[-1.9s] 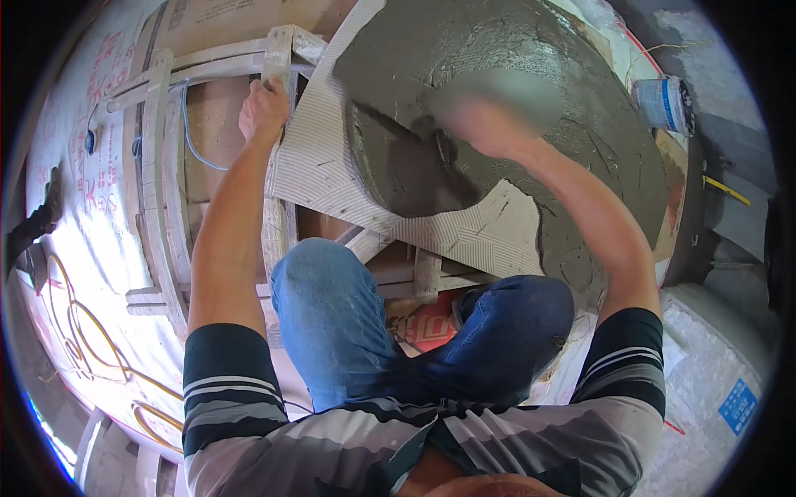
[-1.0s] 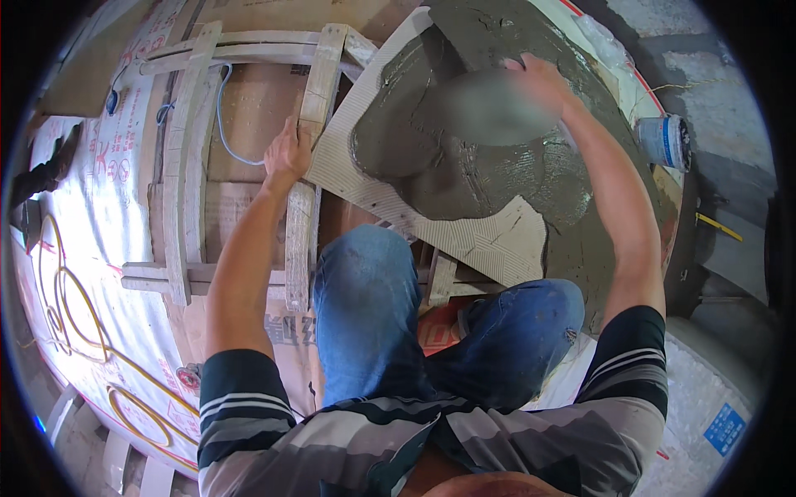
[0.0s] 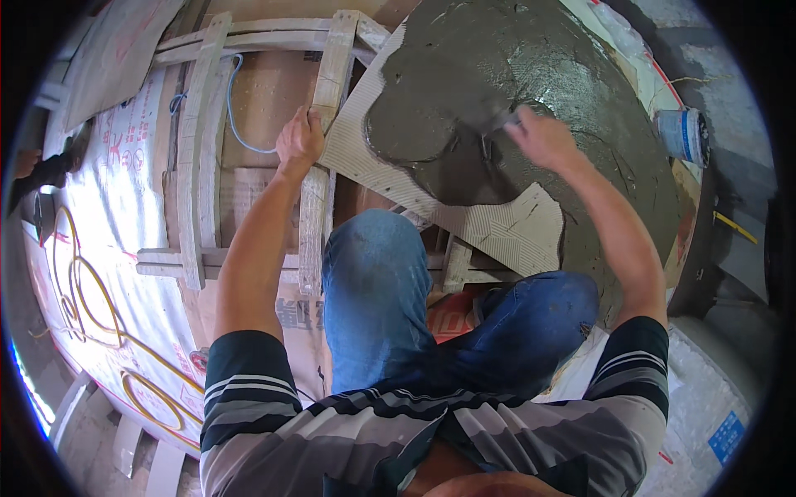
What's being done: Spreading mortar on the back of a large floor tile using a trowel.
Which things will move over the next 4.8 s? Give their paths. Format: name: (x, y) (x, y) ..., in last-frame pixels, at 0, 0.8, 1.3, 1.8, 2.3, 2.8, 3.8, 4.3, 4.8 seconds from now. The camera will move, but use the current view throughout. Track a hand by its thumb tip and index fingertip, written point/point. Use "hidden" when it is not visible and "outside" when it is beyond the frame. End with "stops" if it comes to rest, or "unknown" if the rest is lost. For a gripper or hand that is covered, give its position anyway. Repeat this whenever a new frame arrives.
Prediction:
mortar-covered trowel: (483, 114) (473, 106) (520, 159) (571, 162) (491, 171) (446, 154) (439, 214) (471, 157) (457, 170)
left hand: (313, 109)/(307, 109) (315, 108)/(311, 112) (308, 110)/(303, 112) (298, 120)/(297, 108) (303, 156)/(295, 146) (307, 172)/(295, 151) (301, 171)/(293, 152) stops
right hand: (507, 126)/(525, 122) (486, 112)/(500, 123) (520, 177)/(534, 175) (575, 174)/(577, 185) (516, 183)/(521, 169) (471, 145)/(482, 131) (473, 218)/(482, 199) (501, 174)/(510, 157) (481, 183)/(494, 172)

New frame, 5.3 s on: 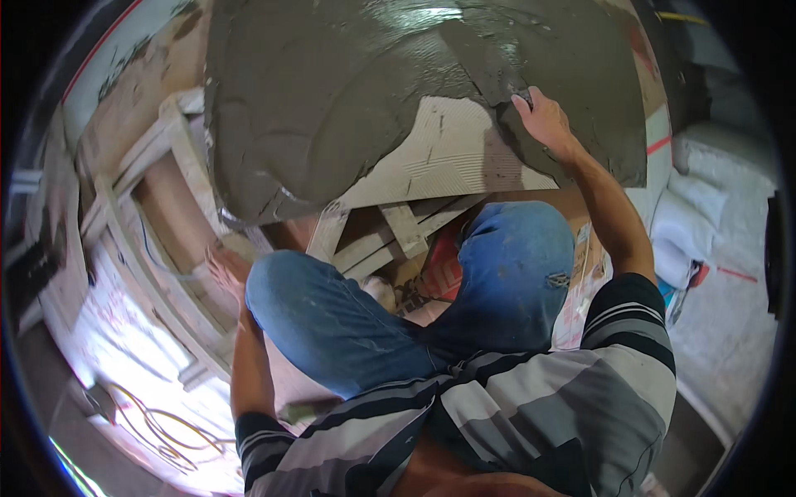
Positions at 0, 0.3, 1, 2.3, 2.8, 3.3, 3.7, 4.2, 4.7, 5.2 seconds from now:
mortar-covered trowel: (498, 81) (499, 83) (478, 46) (291, 82) (503, 113) (479, 154) (447, 123) (531, 158) (518, 193) (560, 189)
right hand: (517, 98)/(530, 99) (515, 94)/(516, 107) (499, 52)/(500, 65) (303, 76)/(329, 69) (515, 118)/(529, 125) (506, 170)/(510, 167) (470, 129)/(479, 131) (535, 180)/(540, 179) (528, 229)/(538, 224) (569, 207)/(568, 212)

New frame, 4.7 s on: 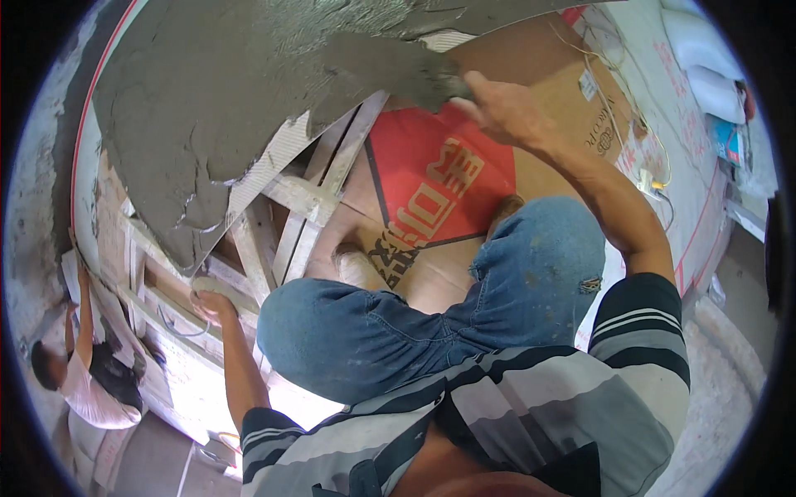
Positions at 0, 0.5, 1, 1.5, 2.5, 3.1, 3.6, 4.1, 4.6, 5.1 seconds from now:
mortar-covered trowel: (423, 77) (487, 38) (532, 97) (432, 32) outside (281, 107) (294, 127) (339, 98) (234, 139) (219, 221)
left hand: (198, 291)/(192, 290) (198, 291)/(193, 291) (199, 290)/(194, 290) (200, 289)/(194, 288) (211, 293)/(202, 291) (207, 287)/(198, 288) (206, 285)/(197, 285) (208, 284)/(198, 286) (209, 283)/(199, 287) (215, 281)/(208, 283)
right hand: (468, 109)/(484, 96) (513, 51)/(524, 61) (555, 116)/(563, 118) (450, 29)/(472, 25) outside (299, 104)/(328, 99) (333, 132)/(348, 110) (386, 95)/(389, 72) (245, 127)/(252, 103) (238, 214)/(240, 192)

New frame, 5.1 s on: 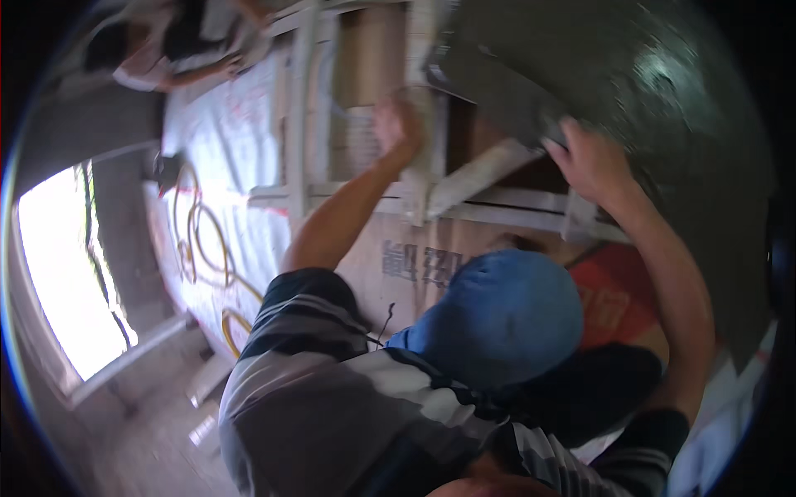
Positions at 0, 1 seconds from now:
mortar-covered trowel: (529, 114) (725, 250)
right hand: (552, 143)/(569, 137) (740, 226)/(738, 226)

